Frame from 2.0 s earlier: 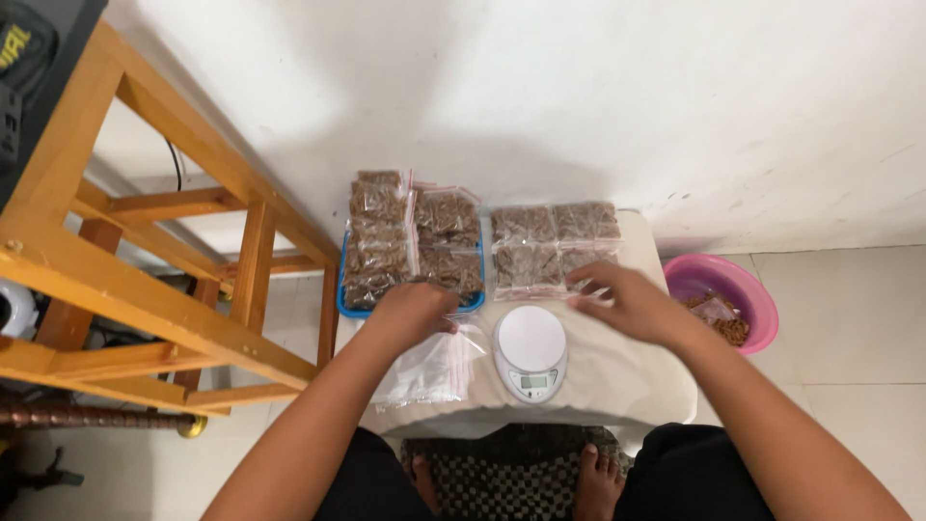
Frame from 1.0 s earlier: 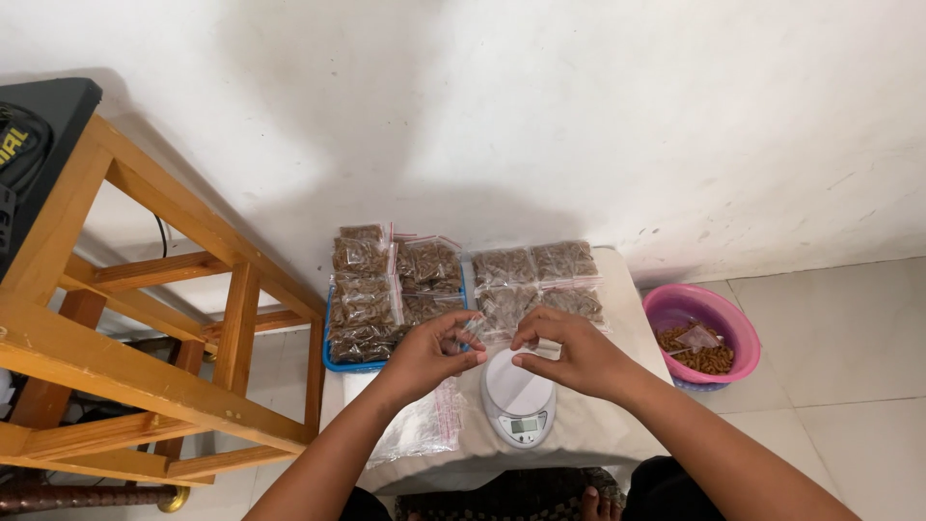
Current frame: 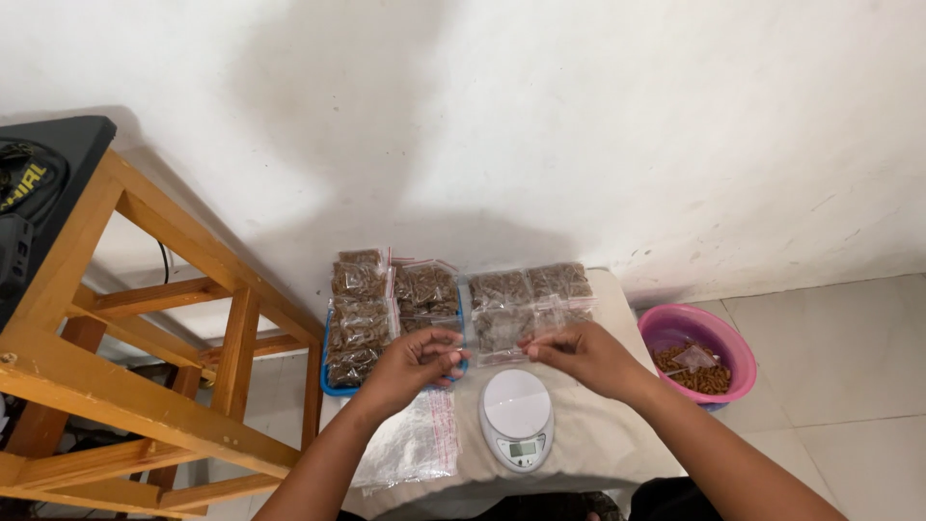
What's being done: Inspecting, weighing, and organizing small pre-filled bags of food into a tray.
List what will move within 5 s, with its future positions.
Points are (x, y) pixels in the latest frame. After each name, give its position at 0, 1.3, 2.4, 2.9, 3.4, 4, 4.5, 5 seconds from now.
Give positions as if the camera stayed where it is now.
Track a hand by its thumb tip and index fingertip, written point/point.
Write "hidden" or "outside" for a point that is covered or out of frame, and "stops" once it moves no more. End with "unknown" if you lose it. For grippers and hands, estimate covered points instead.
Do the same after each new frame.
large clear plastic bag: (499, 333) (497, 350) (491, 350) (495, 348) (460, 307) (361, 296) (371, 295) (408, 303)
small packet of brown food: hidden hidden hidden hidden hidden (438, 343) (444, 340) (511, 335)
left hand: (459, 357)/(461, 337) (473, 353)/(503, 335) (433, 330)/(479, 311) (443, 340)/(478, 332) (390, 318)/(430, 302) (288, 306)/(336, 282) (294, 306)/(343, 282) (337, 308)/(382, 290)
right hand: (527, 352)/(521, 351) (526, 356)/(505, 359) (526, 343)/(505, 349) (526, 343)/(503, 347) (566, 309)/(526, 293) (461, 342)/(464, 326) (452, 353)/(468, 315) (499, 353)/(498, 325)

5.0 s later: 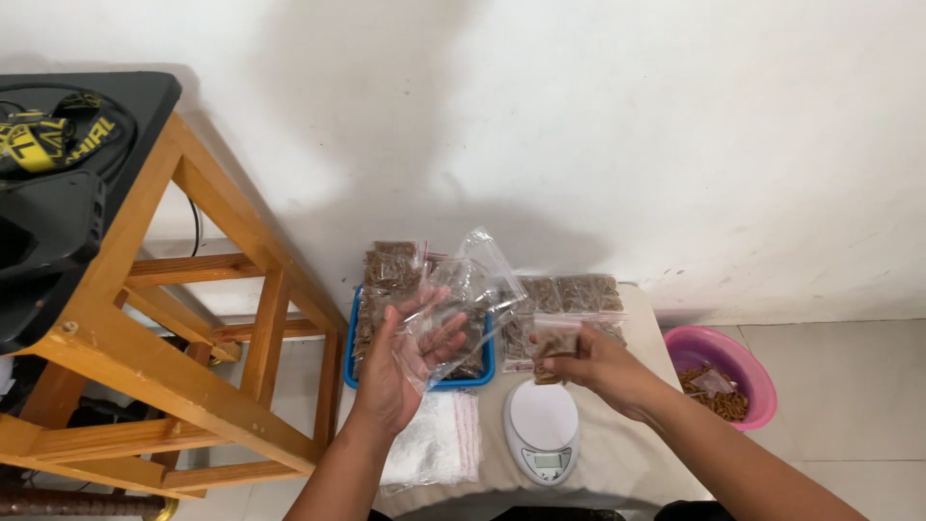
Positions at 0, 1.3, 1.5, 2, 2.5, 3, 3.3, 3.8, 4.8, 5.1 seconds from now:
large clear plastic bag: (457, 307) (560, 379) (561, 381) (576, 389) (588, 395) (596, 395) (593, 392) (587, 382) (586, 387) (578, 380)
small packet of brown food: (554, 349) (561, 374) (546, 383) (542, 401) (548, 404) (552, 409) (550, 399) (547, 392) stops
left hand: (386, 306)/(430, 291) (517, 370)/(524, 366) (520, 373)/(532, 370) (530, 381)/(541, 375) (534, 384)/(535, 387) (540, 387)/(542, 365) (556, 415)/(554, 370) (551, 407)/(547, 357) (556, 414)/(552, 370) (548, 401)/(547, 368)
right hand: (542, 366)/(539, 336) (586, 375)/(590, 372) (579, 388)/(559, 373) (575, 406)/(573, 395) (592, 400)/(568, 379) (596, 401)/(573, 389) (592, 384)/(574, 370) (604, 393)/(573, 367) (602, 402)/(574, 383) (599, 398)/(573, 380)

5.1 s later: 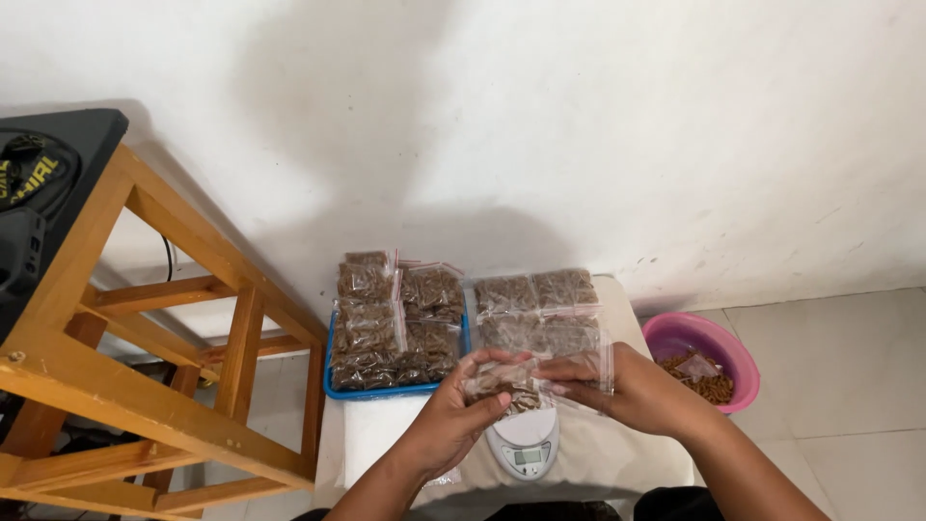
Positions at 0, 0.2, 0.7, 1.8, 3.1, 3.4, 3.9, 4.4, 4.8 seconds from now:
large clear plastic bag: (537, 373) (538, 377) (538, 378) (389, 282) (410, 288) (431, 295) (478, 319) (510, 345) (507, 339)
small packet of brown food: (505, 388) (505, 392) (506, 393) (405, 318) (420, 332) (441, 341) (473, 367) (491, 385) (492, 383)
small packet of brown food: hidden hidden hidden hidden (515, 335) (558, 329) (595, 314) (599, 322) (603, 328)
left hand: (509, 396)/(508, 364) (511, 401)/(514, 364) (505, 392)/(511, 355) (407, 335)/(391, 296) (403, 329)/(405, 301) (426, 337)/(427, 308) (418, 339)/(471, 329) (447, 348)/(496, 347) (441, 347)/(495, 344)
right hand: (556, 389)/(533, 374) (559, 390)/(534, 377) (556, 394)/(530, 379) (470, 386)/(470, 370) (515, 356)/(517, 320) (551, 339)/(539, 328) (593, 312)/(578, 300) (601, 313)/(589, 309) (608, 321)/(595, 312)

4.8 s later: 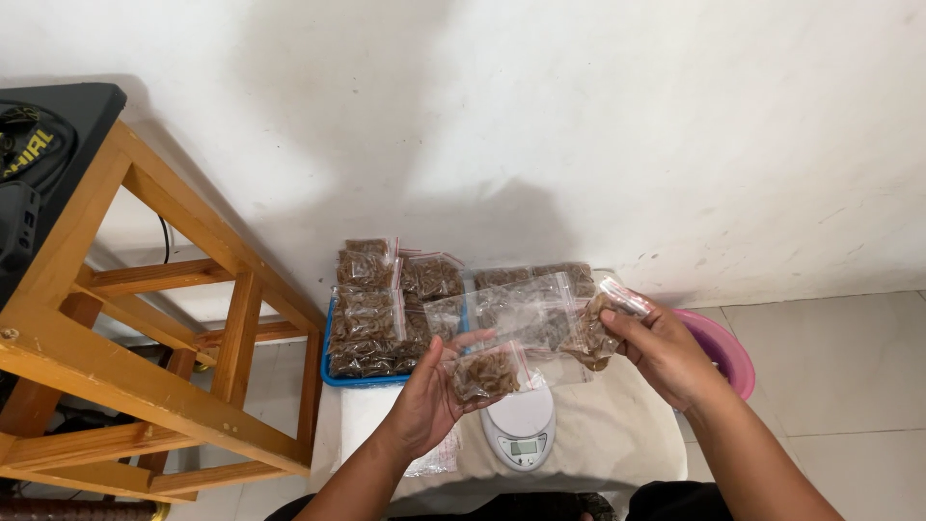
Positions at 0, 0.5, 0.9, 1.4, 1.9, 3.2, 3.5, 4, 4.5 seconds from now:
large clear plastic bag: (503, 330) (523, 349) (535, 364) (544, 368) (551, 367) (541, 366) stops
small packet of brown food: (488, 373) (498, 381) (509, 393) (528, 392) (528, 388) (513, 391) stops
small packet of brown food: (600, 321) (548, 345) (531, 357) (533, 359) (528, 365) (508, 371) stops
left hand: (437, 336)/(492, 335) (460, 348)/(506, 346) (474, 354)/(522, 351) (509, 374)/(520, 349) (542, 388)/(543, 359) (526, 376)/(541, 361) (520, 370)/(536, 361) (524, 375)/(535, 360) (519, 368)/(533, 352)
right hand: (606, 314)/(593, 305) (564, 343)/(565, 338) (564, 355)/(560, 358) (568, 357)/(551, 337) (563, 362)/(551, 346) stops

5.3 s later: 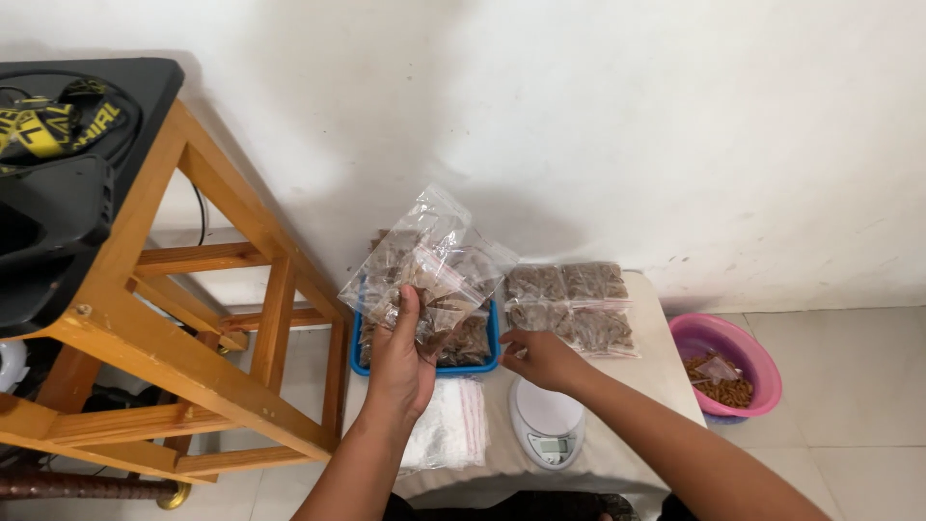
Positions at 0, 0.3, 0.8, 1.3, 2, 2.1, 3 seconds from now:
large clear plastic bag: (427, 268) (378, 256) (350, 254) (353, 255) (380, 254) (394, 256) (552, 342)
small packet of brown food: (438, 301) (393, 290) (358, 286) (366, 287) (388, 287) (401, 289) (525, 369)
small packet of brown food: (422, 284) (382, 273) (361, 270) (365, 271) (389, 273) (397, 273) (522, 351)
small packet of brown food: hidden hidden (424, 333) (425, 336) (466, 311) (498, 309) (627, 331)
left hand: (407, 289)/(424, 283) (354, 276)/(374, 265) (289, 281)/(331, 265) (296, 284)/(335, 267) (321, 279)/(359, 262) (335, 279)/(378, 263) (484, 327)/(529, 321)
right hand: (503, 359)/(501, 343) (471, 323)/(476, 313) (428, 321)/(440, 318) (425, 326)/(439, 319) (458, 329)/(464, 300) (487, 327)/(492, 299) (633, 329)/(624, 321)

